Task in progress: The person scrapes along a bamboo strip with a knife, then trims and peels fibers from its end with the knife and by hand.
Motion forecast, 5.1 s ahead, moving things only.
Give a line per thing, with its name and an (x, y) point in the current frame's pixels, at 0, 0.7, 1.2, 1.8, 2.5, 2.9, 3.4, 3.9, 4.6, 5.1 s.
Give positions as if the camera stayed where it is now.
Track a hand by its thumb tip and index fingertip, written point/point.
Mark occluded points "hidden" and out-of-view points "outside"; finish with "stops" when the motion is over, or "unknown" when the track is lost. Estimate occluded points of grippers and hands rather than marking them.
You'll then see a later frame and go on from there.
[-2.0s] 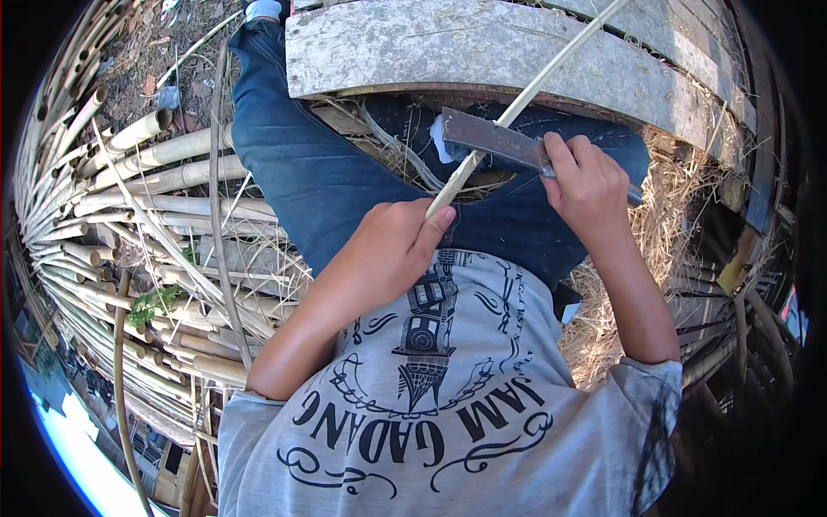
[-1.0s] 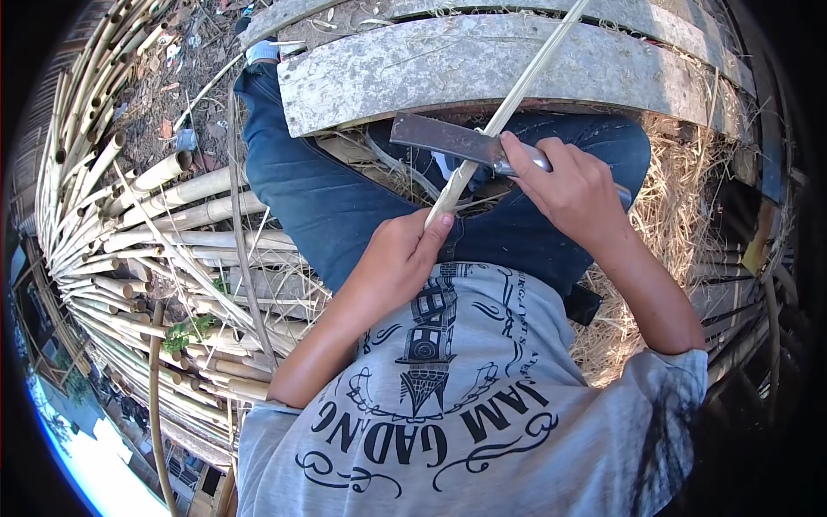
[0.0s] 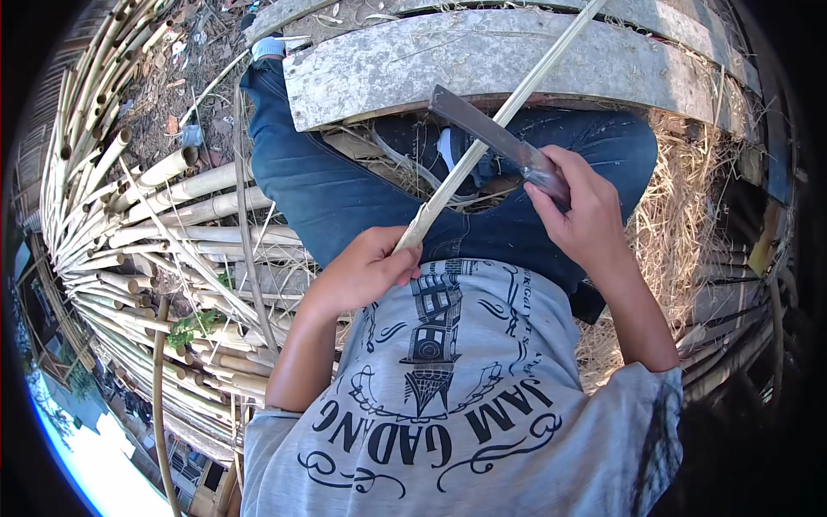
metal-handled knife: (519, 153) (528, 145) (520, 144) (539, 128) (517, 127) (499, 147) (496, 152) (529, 104) (546, 91) (546, 91)
long thin bamboo strip: (509, 110) (515, 117) (505, 120) (492, 135) (482, 135) (495, 119) (489, 116) (487, 112) (494, 101) (490, 100)
left hand: (422, 243)/(417, 259) (446, 244)/(431, 263) (434, 249)/(423, 258) (427, 253)/(418, 260) (423, 250)/(411, 262) (421, 250)/(410, 261) (417, 254)/(406, 264) (414, 253)/(404, 266) (409, 257)/(398, 273) (400, 261)/(390, 276)
right hand: (534, 186)/(547, 148) (555, 167)/(566, 161) (548, 163)/(557, 155) (565, 148)/(572, 141) (546, 159)/(558, 150) (538, 175)/(549, 162) (534, 164)/(544, 148) (559, 135)/(573, 124) (573, 128)/(583, 121) (567, 132)/(583, 117)

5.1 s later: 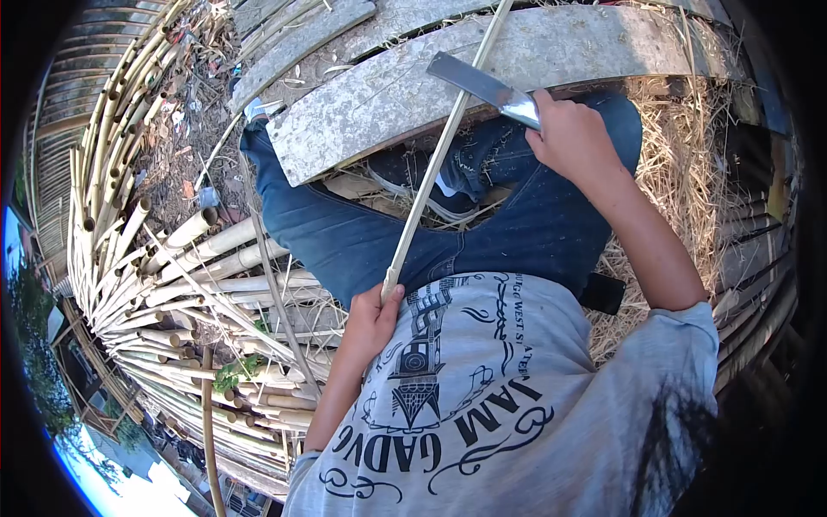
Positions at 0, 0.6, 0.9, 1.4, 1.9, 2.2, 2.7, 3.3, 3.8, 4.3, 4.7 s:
metal-handled knife: (500, 97) (445, 172) (463, 161) (493, 110) (505, 82) (449, 170) (466, 135) (440, 187) (454, 122) (446, 194) (456, 141)
long thin bamboo strip: (454, 120) (450, 127) (450, 135) (446, 138) (451, 133) (440, 141) (435, 153) (433, 153) (435, 152) (438, 137) (449, 115)
left hand: (398, 288)/(394, 303) (398, 286)/(392, 306) (397, 287)/(395, 308) (393, 292)/(389, 308) (385, 311)/(383, 326) (383, 310)/(383, 326) (385, 316)/(384, 332) (385, 320)/(384, 330) (384, 323)/(385, 330) (383, 324)/(389, 330) (386, 323)/(392, 327)
right hand: (532, 131)/(543, 111) (448, 196)/(492, 184) (464, 184)/(509, 166) (494, 135)/(540, 127) (501, 103)/(545, 107) (459, 188)/(499, 167) (465, 156)/(509, 144) (450, 203)/(489, 177) (455, 147)/(496, 129) (457, 207)/(493, 176) (458, 166)/(496, 144)

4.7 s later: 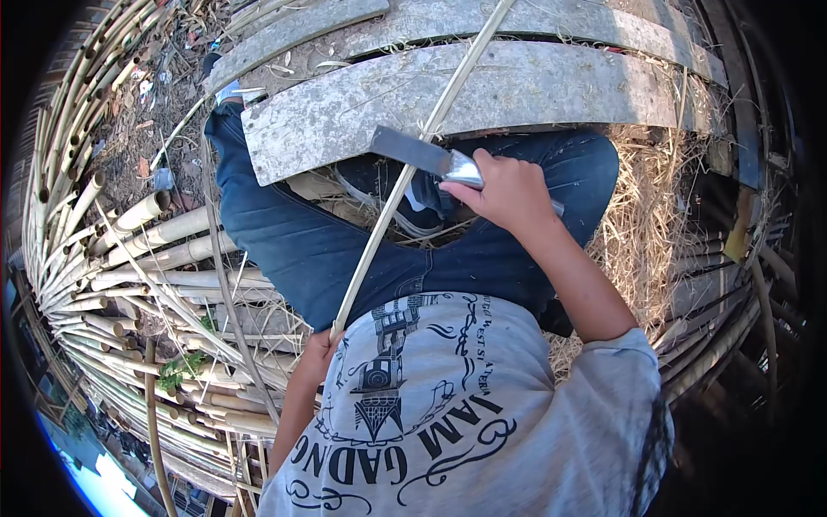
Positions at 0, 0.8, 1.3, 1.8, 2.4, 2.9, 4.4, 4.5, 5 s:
metal-handled knife: (445, 163) (443, 200) (448, 150) (470, 135) (435, 179) (462, 145) (457, 166) (424, 193) (489, 131)
long thin bamboo strip: (430, 129) (426, 157) (416, 160) (421, 154) (420, 148) (421, 153) (427, 174) (434, 164) (441, 156)
left hand: (345, 335)/(350, 339) (338, 340)/(339, 348) (326, 338)/(323, 354) (321, 338)/(320, 353) (312, 337)/(310, 354) (316, 334)/(313, 344) (314, 333)/(312, 333) stops
right hand: (444, 190)/(483, 172) (453, 220)/(487, 197) (450, 183)/(486, 173) (473, 165)/(508, 159) (446, 207)/(481, 200) (470, 171)/(505, 177) (457, 193)/(489, 184) (429, 221)/(458, 206) (487, 153)/(517, 163)

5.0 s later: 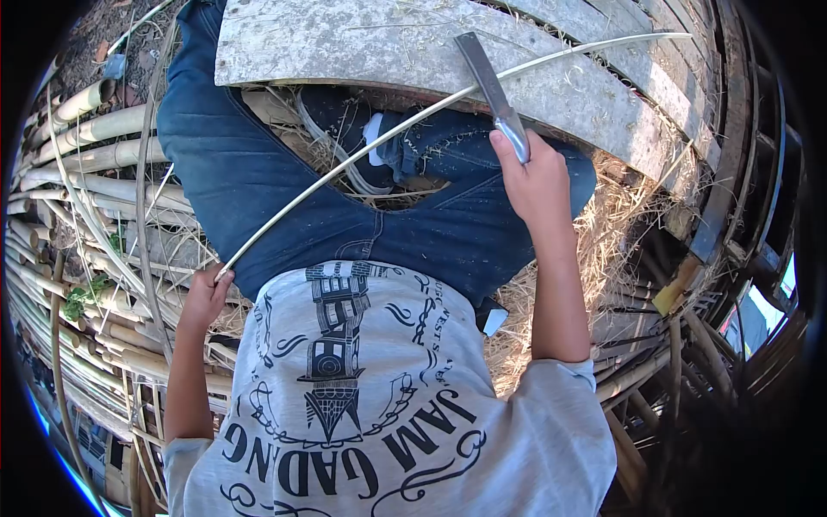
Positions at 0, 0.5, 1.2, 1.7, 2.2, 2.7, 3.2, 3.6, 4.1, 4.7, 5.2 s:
metal-handled knife: (501, 110) (503, 104) (479, 130) (518, 111) (550, 104) (563, 112) (596, 106) (577, 104) (583, 97) (565, 94) (562, 104)
long thin bamboo strip: (420, 116) (419, 119) (417, 120) (419, 121) (427, 118) (430, 119) (433, 116) (428, 113) (431, 114) (428, 113) (440, 112)
right hand: (494, 131)/(513, 152) (488, 128)/(517, 149) (470, 156)/(509, 165) (506, 131)/(529, 154) (533, 124)/(558, 145) (551, 128)/(576, 151) (579, 119)/(593, 145) (562, 117)/(577, 143) (574, 112)/(590, 144) (561, 111)/(588, 131) (558, 122)/(580, 147)

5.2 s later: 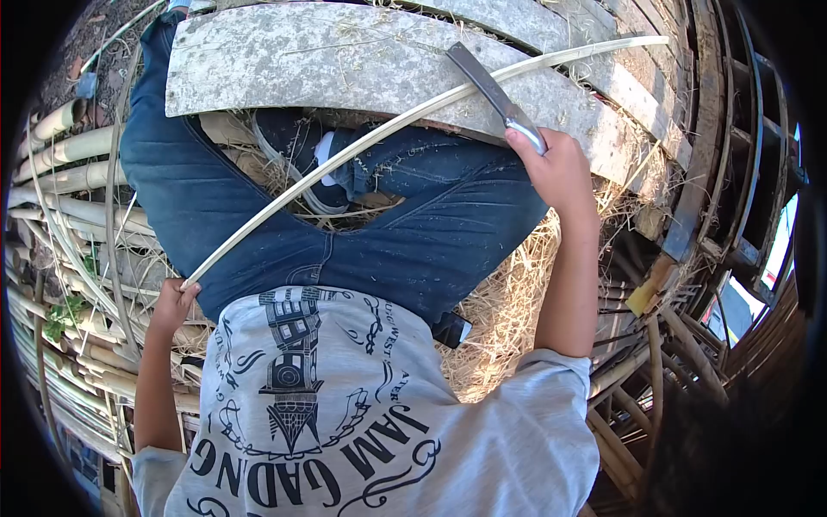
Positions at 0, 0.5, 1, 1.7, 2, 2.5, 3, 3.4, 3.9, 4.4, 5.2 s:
metal-handled knife: (510, 112) (523, 121) (470, 131) (501, 139) (415, 136) (389, 140) (465, 130) (305, 187) (432, 137) (446, 130) (340, 161)
long thin bamboo strip: (394, 125) (379, 136) (360, 125) (366, 122) (362, 117) (354, 120) (355, 119) (358, 113) (359, 103) (380, 98) (377, 102)
left hand: (197, 286)/(192, 297) (193, 286)/(185, 296) (171, 268)/(166, 263) (171, 267)/(170, 263) (171, 265)/(169, 264) (174, 259)/(169, 257) (175, 257)/(172, 258) (174, 256)/(170, 252) (194, 243)/(186, 252) (201, 229)/(195, 245) (200, 226)/(195, 241)
right hand: (505, 132)/(532, 156) (500, 153)/(521, 154) (482, 167)/(477, 162) (500, 155)/(476, 163) (416, 157)/(402, 171) (392, 167)/(394, 177) (457, 153)/(445, 166) (319, 213)/(336, 218) (428, 161)/(417, 173) (437, 152)/(423, 164) (338, 192)/(351, 202)

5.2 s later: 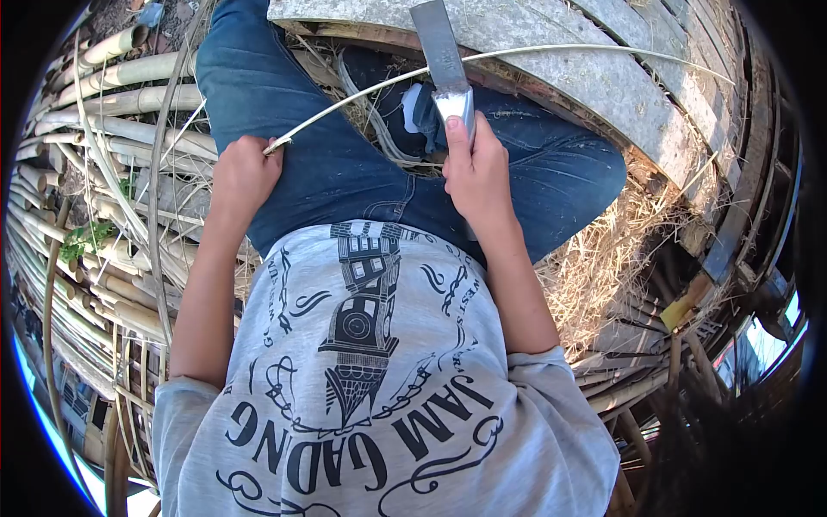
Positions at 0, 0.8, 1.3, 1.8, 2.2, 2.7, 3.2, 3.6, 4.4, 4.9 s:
metal-handled knife: (452, 94) (527, 87) (491, 91) (465, 101) (521, 92) (492, 117) (486, 122) (482, 123) (465, 120) (452, 118)
long thin bamboo strip: (485, 56) (484, 55) (516, 47) (505, 48) (498, 53) (527, 58) (523, 58) (535, 55) (516, 48) (510, 45)
left hand: (274, 141)/(263, 158) (283, 139)/(270, 152) (300, 131)/(287, 139) (315, 121)/(298, 134) (343, 122)/(325, 132) (356, 122)/(335, 136) (356, 126)/(337, 138) (365, 127)/(347, 133) (363, 125)/(342, 129) (359, 122)/(337, 124)
right hand: (449, 121)/(453, 139) (526, 105)/(504, 124) (493, 112)/(473, 125) (473, 123)/(465, 145) (519, 113)/(500, 130) (502, 138)/(478, 161) (496, 137)/(477, 163) (491, 138)/(475, 157) (476, 138)/(452, 169) (453, 139)/(441, 163)

